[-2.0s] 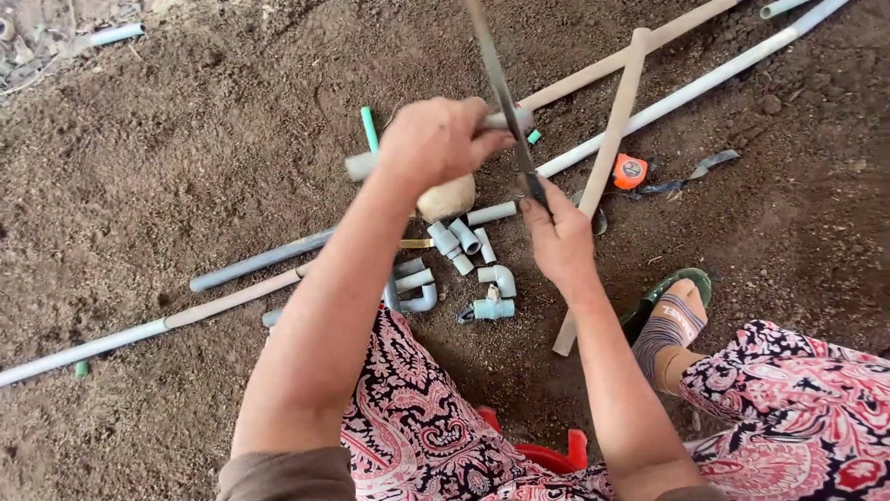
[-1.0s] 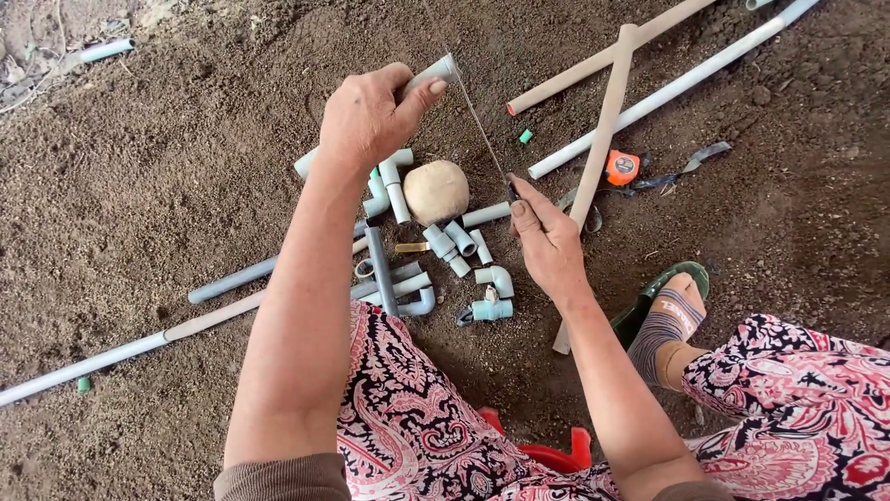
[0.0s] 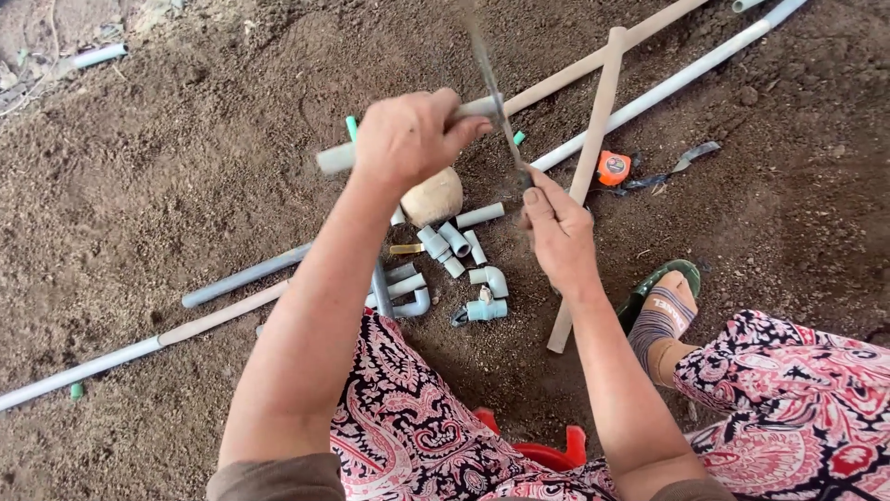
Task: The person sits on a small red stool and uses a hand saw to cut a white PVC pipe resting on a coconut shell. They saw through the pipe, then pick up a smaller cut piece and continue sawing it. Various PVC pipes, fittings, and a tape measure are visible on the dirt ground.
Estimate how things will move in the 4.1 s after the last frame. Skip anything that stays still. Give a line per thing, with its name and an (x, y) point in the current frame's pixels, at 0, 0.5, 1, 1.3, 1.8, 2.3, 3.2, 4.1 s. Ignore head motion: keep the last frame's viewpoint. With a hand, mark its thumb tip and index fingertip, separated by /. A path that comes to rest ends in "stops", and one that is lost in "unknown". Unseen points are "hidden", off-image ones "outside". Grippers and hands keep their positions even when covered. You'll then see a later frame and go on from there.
short pale gray PVC pipe: (410, 134) (393, 126) (391, 125) (388, 126) (397, 131) (422, 148) (397, 135) (388, 134)
hand saw with black handle: (503, 122) (496, 135) (490, 125) (488, 126) (494, 125) (509, 122) (495, 126) (488, 136)
left hand: (487, 117)/(448, 136) (463, 98)/(426, 128) (462, 102)/(427, 127) (456, 98)/(423, 123) (464, 111)/(430, 133) (497, 131)/(457, 149) (477, 110)/(434, 134) (448, 102)/(418, 130)
right hand: (528, 197)/(526, 165) (515, 206)/(515, 174) (517, 207)/(513, 177) (513, 209)/(515, 178) (517, 209)/(519, 178) (529, 202)/(534, 175) (516, 208)/(520, 176) (512, 216)/(516, 185)

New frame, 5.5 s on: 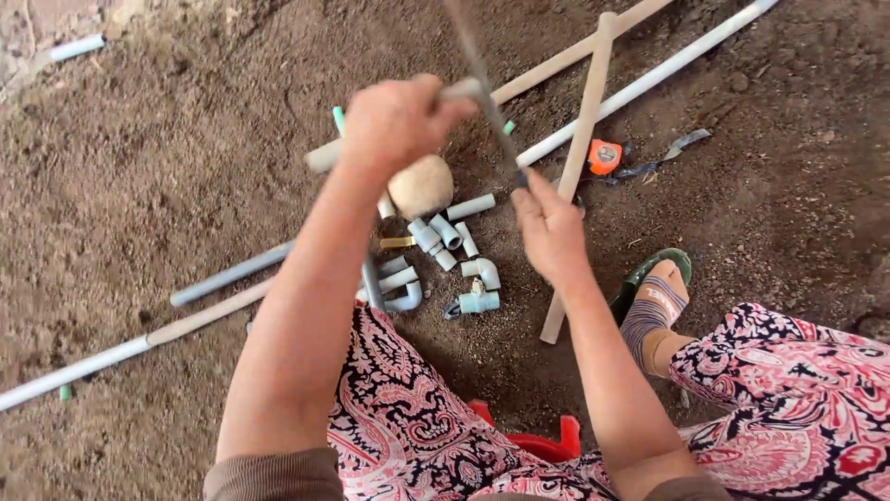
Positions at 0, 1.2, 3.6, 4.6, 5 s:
short pale gray PVC pipe: (394, 125) (371, 119) hidden (370, 209) (374, 209)
hand saw with black handle: (495, 114) (479, 126) (476, 172) (458, 176) (471, 179)
left hand: (477, 100)/(435, 124) (439, 89)/(406, 116) unknown
right hand: (515, 196)/(522, 166) (506, 209)/(507, 178) (493, 208)/(491, 200) (475, 206)/(472, 199) (486, 210)/(484, 204)

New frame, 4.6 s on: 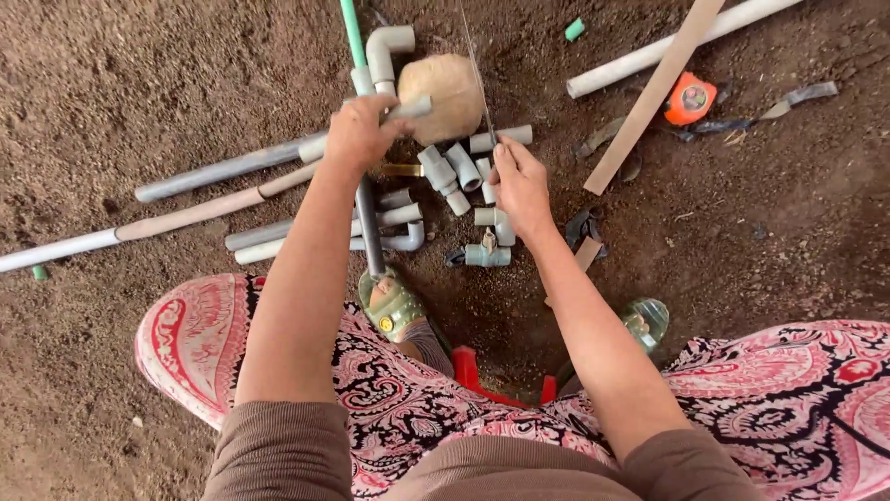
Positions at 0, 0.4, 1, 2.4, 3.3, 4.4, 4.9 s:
short pale gray PVC pipe: (364, 128) (370, 126) (385, 92) (395, 91) stops
hand saw with black handle: (484, 100) (499, 104) (498, 112) (482, 121) (444, 34) (440, 22) (481, 122)
left hand: (414, 125)/(402, 122) (418, 118)/(404, 111) (434, 81)/(402, 79) (443, 89)/(409, 71) (440, 85)/(413, 73) (440, 88)/(419, 72) (450, 95)/(412, 72)
right hand: (500, 148)/(496, 133) (512, 153)/(510, 139) (519, 170)/(518, 153) (510, 179)/(507, 163) (469, 92)/(463, 79) (462, 71)/(460, 63) (505, 177)/(504, 160)

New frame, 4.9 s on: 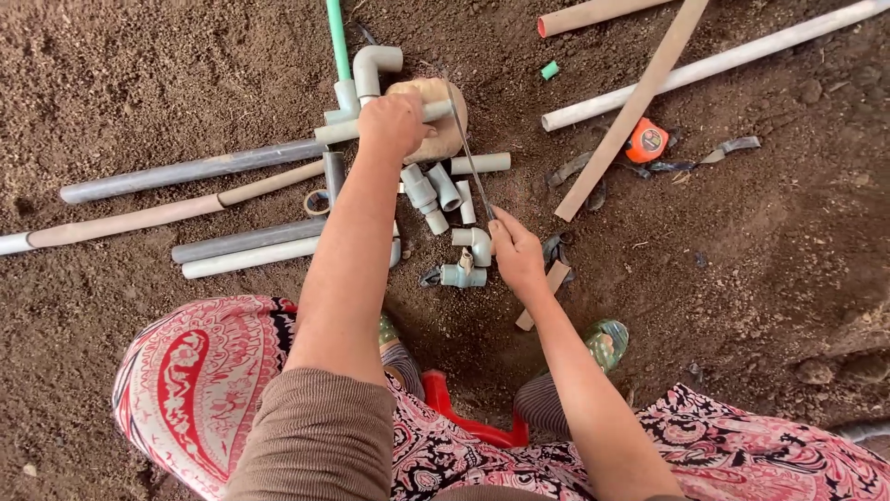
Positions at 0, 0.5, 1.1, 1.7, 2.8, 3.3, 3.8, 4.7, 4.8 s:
hand saw with black handle: (473, 167) (447, 81) (472, 160) (440, 74) (445, 83) (453, 103) (465, 135) (473, 154) (471, 151)
left hand: (440, 134)/(404, 106) (432, 126)/(411, 111) (436, 131)/(401, 99) (438, 130)/(408, 111) (429, 128)/(410, 117) (421, 122)/(409, 116) (431, 131)/(409, 111) stops
right hand: (495, 223)/(492, 204) (470, 137)/(463, 126) (493, 216)/(489, 199) (464, 127)/(453, 121) (474, 142)/(468, 131) (474, 164)/(470, 155) (485, 190)/(484, 183) (493, 216)/(491, 202) (492, 212)/(491, 198)

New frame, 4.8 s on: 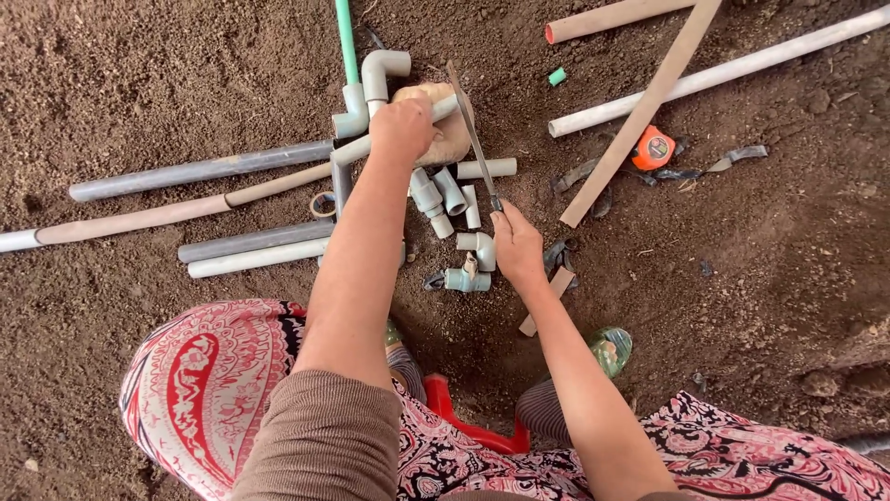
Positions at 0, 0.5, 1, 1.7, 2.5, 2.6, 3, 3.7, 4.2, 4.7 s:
hand saw with black handle: (478, 154) (454, 82) (479, 153) (457, 92) (476, 146) (471, 130) (461, 98) (476, 148) (475, 149) (452, 81)
left hand: (445, 135)/(415, 109) (429, 124)/(417, 109) (442, 137)/(413, 106) (431, 125)/(417, 116) (436, 130)/(416, 109) (440, 132)/(416, 105) (429, 123)/(414, 104) (445, 136)/(413, 104) (447, 138)/(418, 109) (429, 128)/(415, 106)
right hand: (498, 216)/(498, 202) (474, 142)/(469, 135) (498, 213)/(497, 199) (475, 149)/(475, 139) (494, 202)/(494, 191) (488, 189)/(483, 180) (477, 155)/(471, 149) (491, 209)/(487, 196) (491, 209)/(494, 191) (473, 139)/(468, 140)

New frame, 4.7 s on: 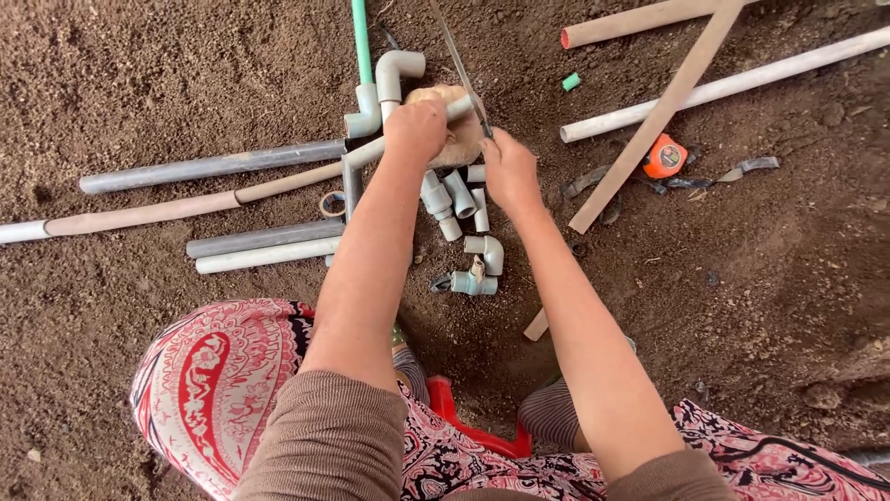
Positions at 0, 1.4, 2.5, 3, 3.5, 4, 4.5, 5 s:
hand saw with black handle: (466, 84) (490, 157) (487, 143) (485, 134) (487, 137) (481, 123) (482, 112) (479, 113)
left hand: (440, 130)/(427, 107) (446, 152)/(429, 119) (444, 145)/(428, 119) (447, 152)/(428, 119) (446, 149)/(429, 120) (447, 151)/(429, 118) (447, 145)/(431, 121) (443, 142)/(427, 125)
right hand: (486, 142)/(480, 143) (503, 210)/(507, 196) (496, 199)/(500, 187) (495, 189)/(499, 176) (495, 194)/(498, 182) (494, 181)/(495, 170) (491, 168)/(496, 157) (494, 168)/(497, 157)

